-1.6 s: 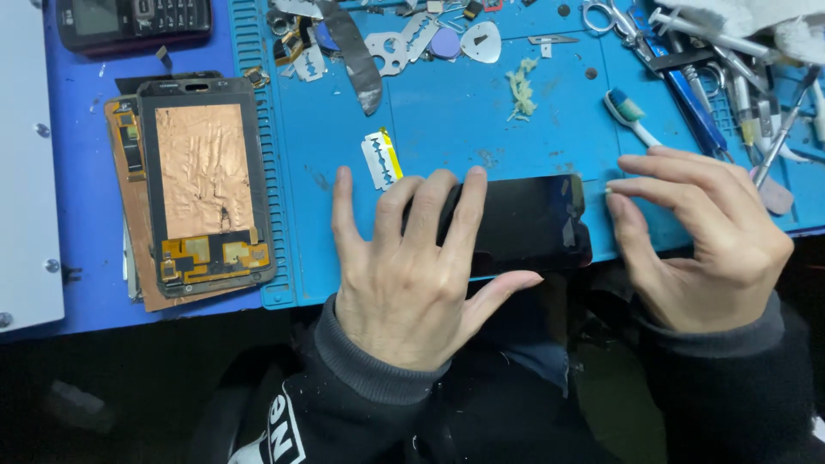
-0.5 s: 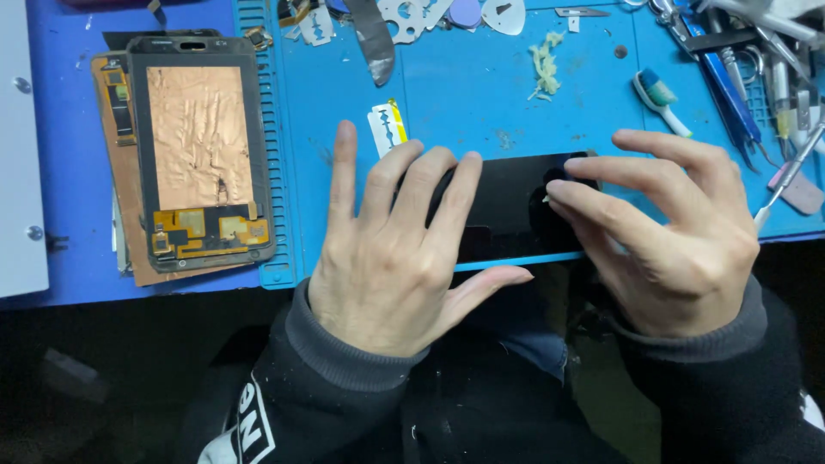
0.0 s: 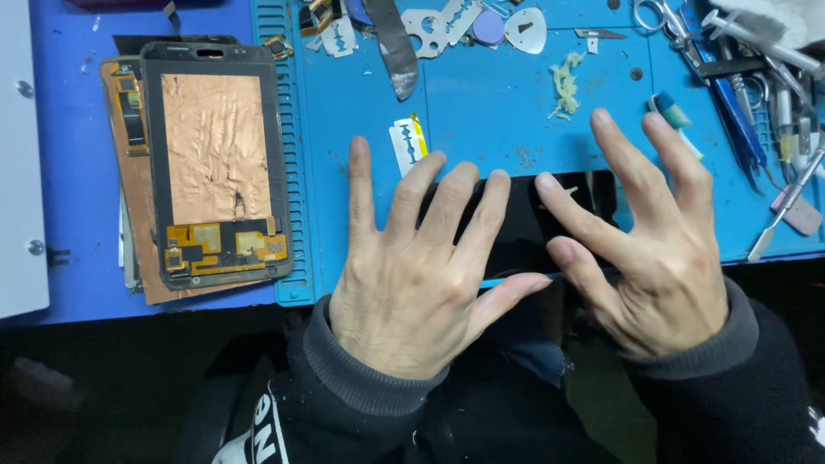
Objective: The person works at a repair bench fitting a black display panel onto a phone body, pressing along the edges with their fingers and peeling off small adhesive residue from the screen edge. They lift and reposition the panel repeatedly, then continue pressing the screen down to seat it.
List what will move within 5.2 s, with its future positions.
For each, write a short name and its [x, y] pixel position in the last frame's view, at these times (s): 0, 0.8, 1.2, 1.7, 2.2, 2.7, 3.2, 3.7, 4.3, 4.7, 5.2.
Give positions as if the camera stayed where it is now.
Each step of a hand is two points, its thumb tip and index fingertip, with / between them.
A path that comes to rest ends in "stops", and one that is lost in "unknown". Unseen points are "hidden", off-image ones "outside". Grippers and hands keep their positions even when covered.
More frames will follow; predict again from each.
small pale adhesive wad: [569, 192] [567, 189] [555, 205] [569, 202] [565, 191] [571, 198] [571, 212] [569, 222] [550, 217] [537, 205] [553, 216]
right hand: [555, 242]/[542, 189] [551, 248]/[541, 191] [576, 254]/[560, 213] [573, 261]/[554, 210] [553, 251]/[534, 200] [565, 263]/[548, 214] [597, 287]/[565, 245] [602, 221]/[589, 209] [562, 275]/[556, 227] [554, 250]/[542, 197] [575, 272]/[563, 228]

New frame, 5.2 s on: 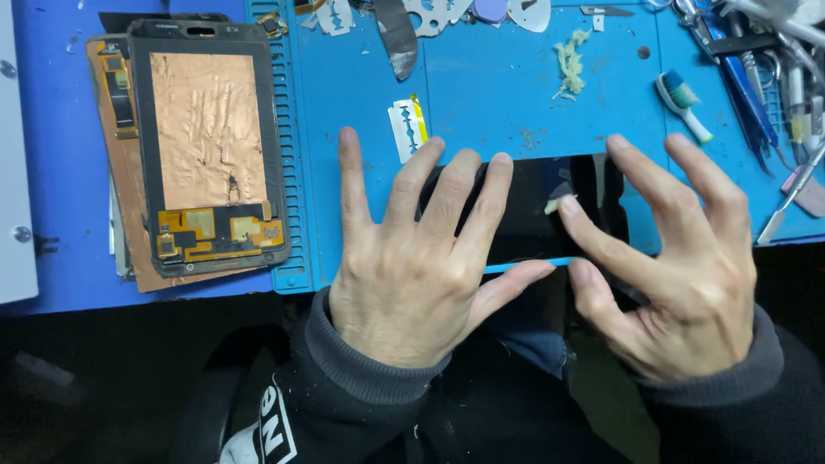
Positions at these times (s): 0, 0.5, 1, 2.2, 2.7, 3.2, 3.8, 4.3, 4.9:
small pale adhesive wad: [554, 205] [552, 209] [544, 202] [572, 199] [562, 198] [552, 199] [551, 188] [542, 186] [544, 185]
right hand: [576, 262]/[564, 217] [587, 264]/[559, 222] [577, 253]/[553, 207] [588, 202]/[607, 201] [580, 253]/[573, 212] [572, 254]/[562, 196] [569, 247]/[558, 192] [545, 230]/[548, 174] [558, 225]/[549, 178]

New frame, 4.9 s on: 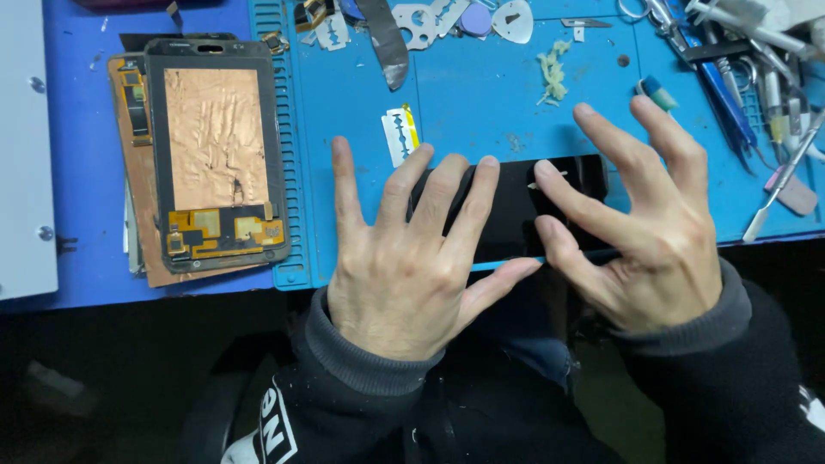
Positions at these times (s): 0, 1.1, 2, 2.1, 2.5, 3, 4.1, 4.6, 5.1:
black phone display panel: [508, 210] [506, 210] [517, 212] [522, 211] [499, 235] [494, 248] [625, 258] [581, 243] [572, 228]
small pale adhesive wad: [535, 186] [546, 178] [675, 215] [725, 229] hidden hidden hidden hidden hidden
larger ragged yellowish adhesive clump: [553, 72] [553, 72] [553, 72] [553, 72] [553, 72] [553, 72] [553, 72] [613, 94] [614, 108]
left hand: [531, 262]/[487, 162] [526, 259]/[487, 160] [544, 263]/[490, 169] [545, 256]/[492, 166] [510, 267]/[476, 189] [485, 292]/[493, 203] [622, 317]/[601, 196] [594, 303]/[555, 189] [587, 286]/[545, 171]
right hand: [550, 224]/[539, 180] [538, 236]/[519, 187] [681, 229]/[710, 200] [720, 240]/[741, 224] outside [683, 322]/[681, 316] [762, 111]/[804, 41] [660, 78]/[627, 48] [598, 137]/[590, 80]

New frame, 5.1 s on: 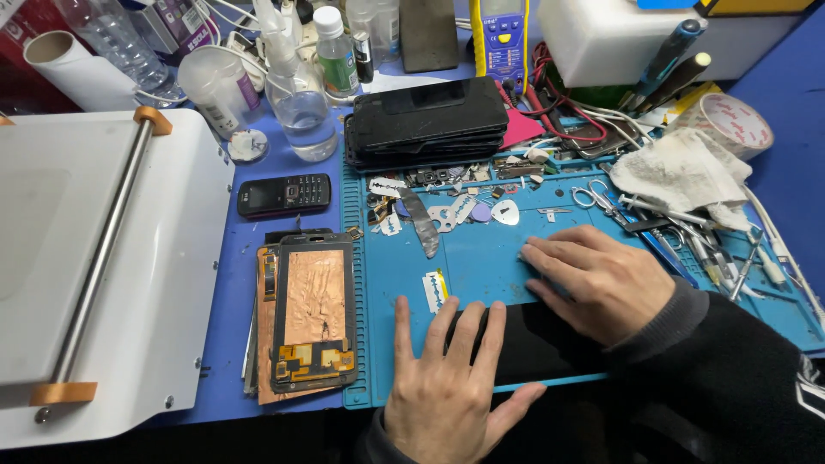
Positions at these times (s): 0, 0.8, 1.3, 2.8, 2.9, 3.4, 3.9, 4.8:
black phone display panel: [521, 343] [516, 347] [502, 339] stops
larger ragged yellowish adhesive clump: [547, 265] [550, 279] [555, 337] [526, 335] [530, 337] [518, 329] [524, 339] [522, 344]
left hand: [542, 387]/[496, 306] [539, 387]/[492, 311] [523, 375]/[477, 305] [523, 379]/[478, 307] stops
right hand: [539, 283]/[525, 250] [564, 288]/[542, 249] [574, 338]/[565, 323] [563, 362]/[562, 297] [575, 370]/[579, 298] [544, 354]/[559, 284] [564, 374]/[572, 297] [559, 379]/[571, 300]

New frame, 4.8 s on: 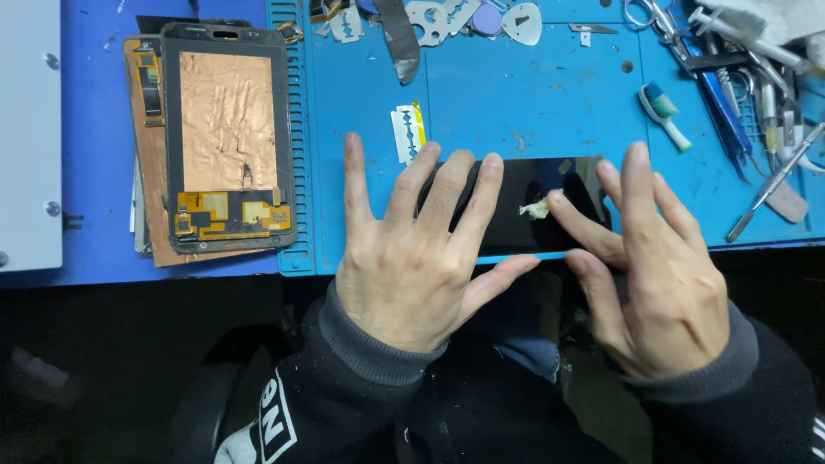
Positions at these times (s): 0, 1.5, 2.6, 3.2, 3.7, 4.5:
larger ragged yellowish adhesive clump: [536, 209] [529, 197] hidden hidden [549, 190] [569, 180]
right hand: [575, 254]/[638, 152] [545, 233]/[625, 135] [630, 199]/[601, 159] [609, 207]/[563, 176] [576, 204]/[574, 143] [536, 242]/[536, 180]

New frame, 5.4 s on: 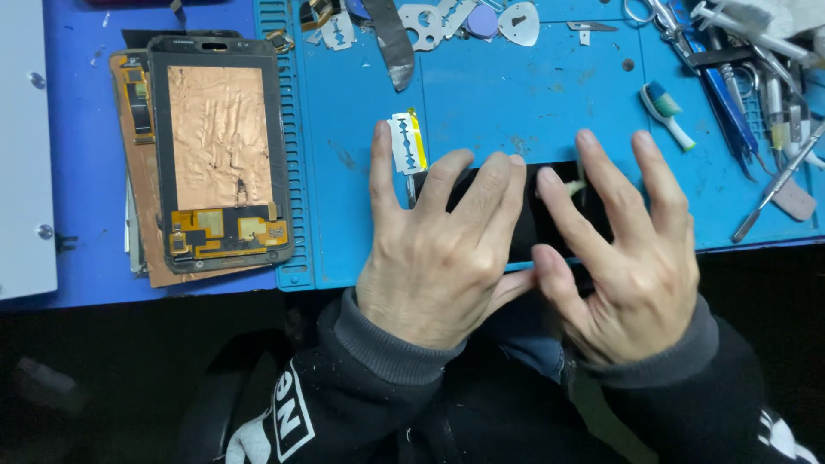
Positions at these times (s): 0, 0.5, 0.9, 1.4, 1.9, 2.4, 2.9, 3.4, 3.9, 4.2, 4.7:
larger ragged yellowish adhesive clump: [572, 188] [573, 200] [559, 179] [570, 186] [569, 207] [553, 219] [568, 221] [584, 223] [582, 211] [580, 208] [591, 216]
right hand: [537, 246]/[541, 179] [547, 267]/[547, 203] [529, 252]/[523, 179] [553, 256]/[543, 194] [576, 282]/[554, 226] [592, 248]/[568, 218] [589, 249]/[561, 233] [599, 304]/[568, 252] [567, 288]/[543, 232] [569, 284]/[542, 230] [593, 292]/[558, 246]

